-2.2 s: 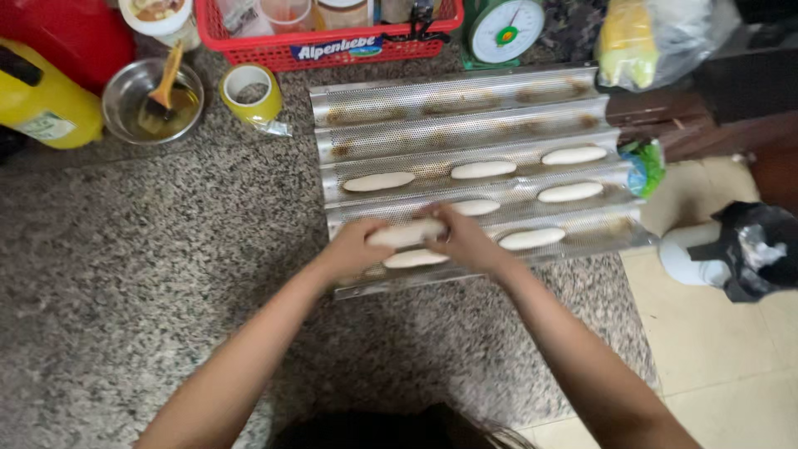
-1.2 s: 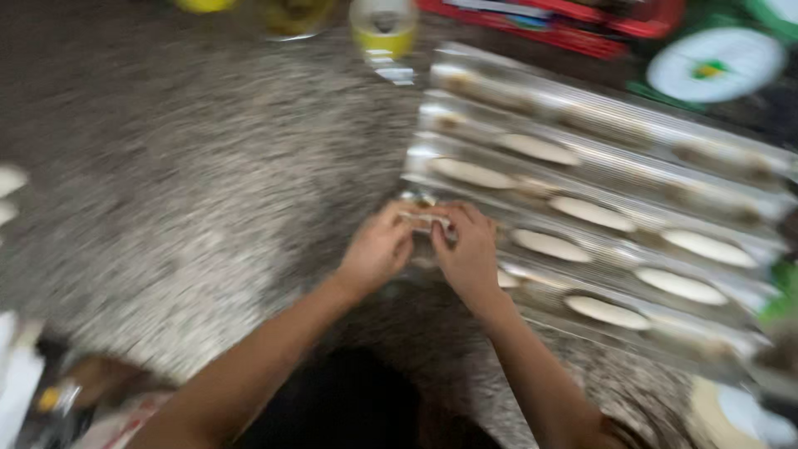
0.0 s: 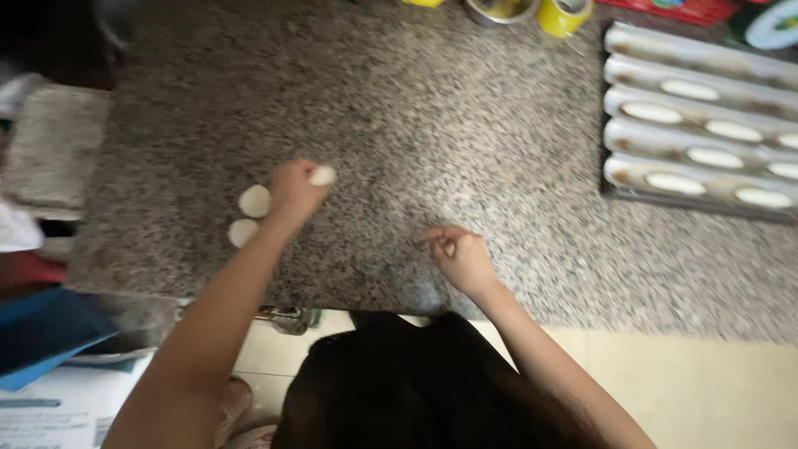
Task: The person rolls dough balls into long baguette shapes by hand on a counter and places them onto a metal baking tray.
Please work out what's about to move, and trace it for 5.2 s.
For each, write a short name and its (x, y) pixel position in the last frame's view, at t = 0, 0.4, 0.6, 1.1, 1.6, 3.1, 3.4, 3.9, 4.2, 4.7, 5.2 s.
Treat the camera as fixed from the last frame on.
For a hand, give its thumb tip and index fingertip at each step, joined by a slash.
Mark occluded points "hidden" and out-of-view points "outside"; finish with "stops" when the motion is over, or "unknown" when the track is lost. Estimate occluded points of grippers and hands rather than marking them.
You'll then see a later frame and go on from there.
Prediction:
white dough piece: (320, 176) (456, 240) (482, 247) (569, 226) (600, 249) (526, 220) (537, 228) (521, 226) (530, 229) (534, 242) (525, 248)
left hand: (326, 187)/(320, 173) (461, 239)/(458, 227) (480, 256)/(471, 249) (546, 197)/(534, 205) (572, 204)/(560, 226) (505, 246)/(508, 224) (510, 230)/(510, 211) (509, 246)/(508, 236) (506, 253)/(511, 231) (505, 256)/(509, 234) (502, 281)/(505, 258)
right hand: (435, 248)/(424, 240) (477, 222)/(458, 233) (501, 219)/(488, 227) (585, 208)/(548, 217) (608, 215)/(562, 234) (515, 251)/(514, 224) (544, 225)/(532, 211) (518, 244)/(510, 233) (516, 259)/(513, 232) (521, 250)/(512, 235) (516, 283)/(509, 260)

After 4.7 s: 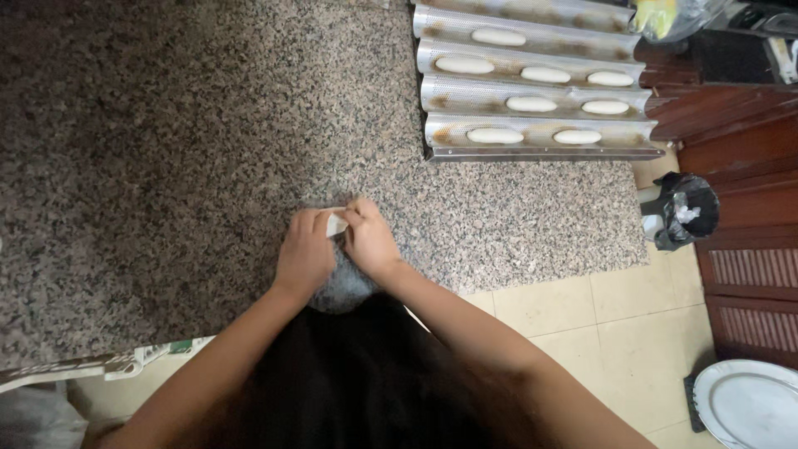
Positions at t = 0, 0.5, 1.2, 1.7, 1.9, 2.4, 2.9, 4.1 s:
white dough piece: (334, 222) (328, 230) (331, 235) (341, 256) (339, 255) (336, 252) (331, 244) (345, 262)
left hand: (325, 239)/(328, 214) (331, 264)/(333, 239) (331, 266)/(331, 254) (359, 280)/(331, 237) (343, 225)/(313, 191) (352, 257)/(326, 219) (341, 245)/(326, 212) (318, 279)/(320, 268)
right hand: (350, 228)/(339, 214) (348, 263)/(337, 240) (353, 260)/(342, 250) (333, 281)/(335, 238) (330, 221)/(339, 190) (335, 273)/(337, 226) (328, 247)/(324, 207) (367, 271)/(365, 257)

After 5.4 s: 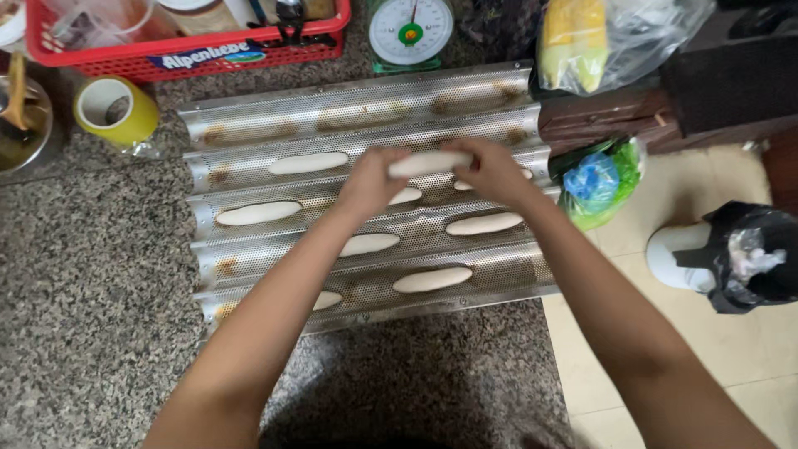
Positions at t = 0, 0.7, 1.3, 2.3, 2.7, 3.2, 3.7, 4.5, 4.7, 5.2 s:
white dough piece: (308, 163) (308, 163) (317, 163) (300, 164) (274, 163) stops
white dough piece: (429, 163) (423, 149) (422, 150) (422, 150) (422, 150) (422, 142) (413, 142) (383, 142) stops
left hand: (403, 184)/(407, 156) (314, 173)/(319, 160) (290, 173)/(289, 151) (268, 179)/(275, 160) (314, 171)/(315, 151) (400, 149)/(408, 136) (391, 154)/(398, 133) (322, 244)/(324, 231) (301, 341)/(302, 326) (135, 414)/(137, 400)
right hand: (454, 171)/(444, 148) (435, 158)/(427, 142) (332, 170)/(330, 153) (319, 169)/(316, 156) (431, 141)/(426, 125) (438, 146)/(437, 135) (432, 145)/(430, 132) (445, 198)/(442, 189) (344, 302)/(337, 297) (156, 419)/(138, 421)

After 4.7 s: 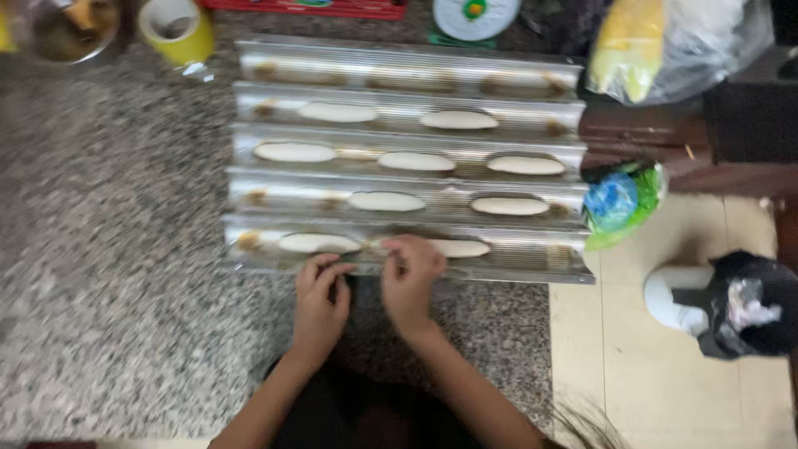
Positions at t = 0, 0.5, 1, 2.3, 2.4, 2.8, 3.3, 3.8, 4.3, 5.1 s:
white dough piece: hidden hidden outside outside outside outside outside outside (18, 322) (14, 332)
left hand: (344, 280)/(349, 266) (183, 312)/(186, 299) outside outside/(30, 323) outside/(32, 311) outside outside/(38, 324) (96, 317)/(107, 332) (43, 300)/(52, 281) (37, 329)/(45, 305)
right hand: (393, 253)/(388, 246) (204, 319)/(189, 316) outside outside outside (39, 296)/(55, 314) (87, 310)/(88, 312) outside (69, 345)/(65, 337) (74, 332)/(69, 305)

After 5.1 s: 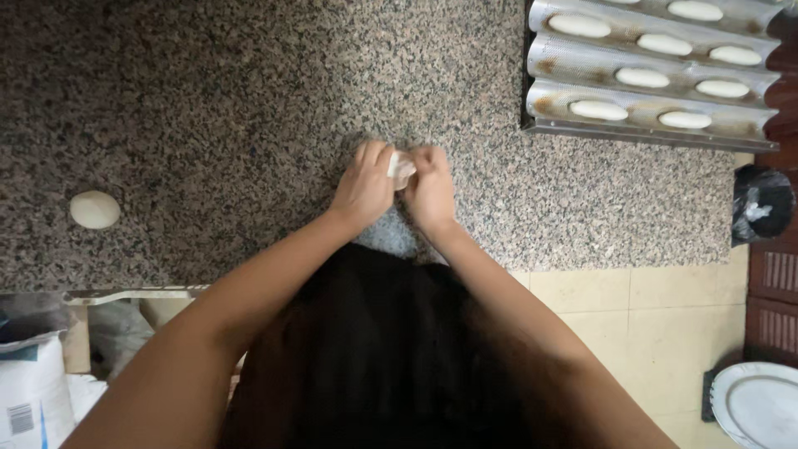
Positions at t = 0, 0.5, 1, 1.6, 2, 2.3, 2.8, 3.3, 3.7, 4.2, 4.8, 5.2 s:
white dough piece: (400, 168) (388, 163) (395, 178) (406, 178) (407, 178) (407, 178) (408, 162) (409, 149) (410, 139) (426, 176) (532, 175) outside
left hand: (388, 173)/(389, 152) (385, 193)/(390, 172) (386, 217)/(395, 190) (390, 216)/(398, 193) (399, 161)/(385, 131) (407, 233)/(388, 189) (418, 171)/(396, 118) (405, 105)/(383, 69) (413, 119)/(389, 76) (383, 225)/(394, 185) (428, 202)/(437, 187) (670, 147)/(663, 134)
right hand: (410, 179)/(403, 155) (403, 199)/(398, 175) (400, 220)/(401, 190) (403, 215)/(402, 192) (399, 170)/(408, 144) (385, 230)/(395, 190) (401, 187)/(396, 134) (392, 112)/(408, 81) (393, 114)/(415, 86) (424, 226)/(425, 193) (488, 193)/(482, 172) (714, 142)/(704, 123)

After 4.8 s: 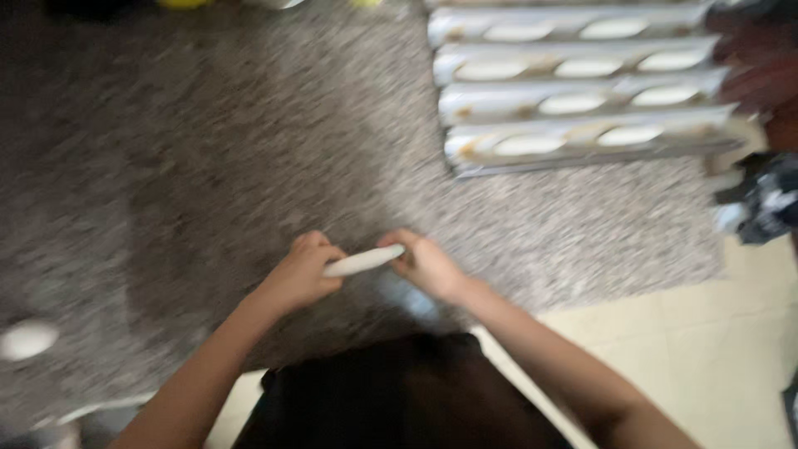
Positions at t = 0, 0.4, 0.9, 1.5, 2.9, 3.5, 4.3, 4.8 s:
white dough piece: (365, 261) (689, 127) outside outside hidden outside stops
white dough piece: (27, 339) hidden hidden hidden (43, 292) (260, 250) (313, 193) (354, 210)
left hand: (336, 281)/(345, 263) (579, 178)/(574, 164) (622, 20)/(619, 6) outside (54, 276)/(49, 280) (274, 248)/(256, 209) (307, 161)/(316, 170) (304, 182)/(338, 192)
right hand: (390, 263)/(382, 242) (625, 164)/(613, 146) (662, 20)/(658, 4) outside (271, 291)/(265, 275) (277, 206)/(272, 226) (337, 141)/(329, 168) (395, 150)/(387, 180)

